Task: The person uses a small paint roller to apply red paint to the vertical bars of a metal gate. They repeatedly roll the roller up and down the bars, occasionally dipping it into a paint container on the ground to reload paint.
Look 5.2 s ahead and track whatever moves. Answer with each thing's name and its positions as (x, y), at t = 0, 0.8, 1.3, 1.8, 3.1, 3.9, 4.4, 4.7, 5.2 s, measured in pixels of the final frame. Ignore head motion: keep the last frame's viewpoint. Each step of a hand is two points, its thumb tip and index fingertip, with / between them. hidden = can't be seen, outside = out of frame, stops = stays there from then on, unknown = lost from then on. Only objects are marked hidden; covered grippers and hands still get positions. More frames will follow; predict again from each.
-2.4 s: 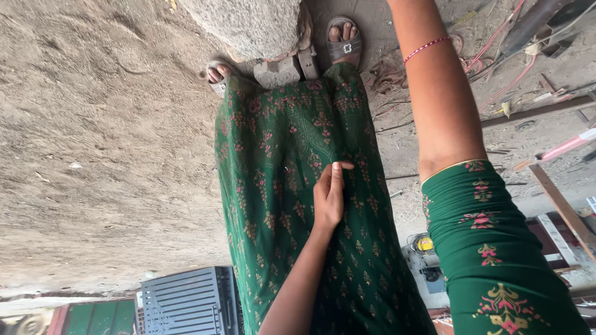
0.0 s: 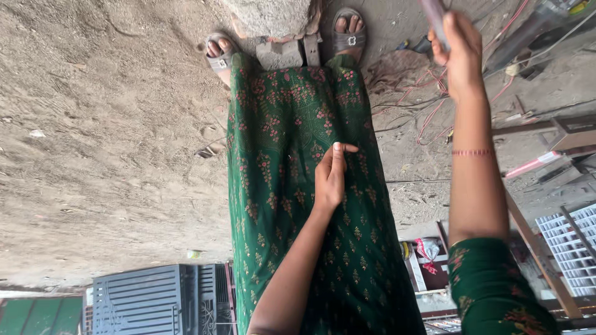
small red paint roller: (434, 17) hidden hidden (480, 93) outside outside outside outside outside
left hand: (335, 145)/(354, 150) (331, 148)/(350, 152) (331, 148)/(351, 152) (258, 184)/(280, 173) (217, 295)/(235, 275) outside outside outside outside

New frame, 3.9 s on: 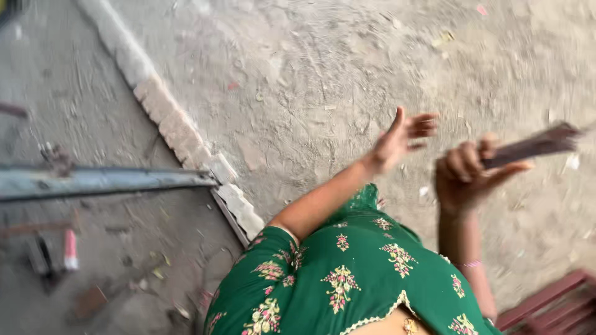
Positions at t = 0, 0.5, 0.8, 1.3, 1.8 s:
small red paint roller: (554, 140) outside outside outside outside
left hand: (401, 105)/(438, 113) (408, 21)/(430, 23) outside outside outside
right hand: (532, 170)/(484, 171) outside outside outside outside

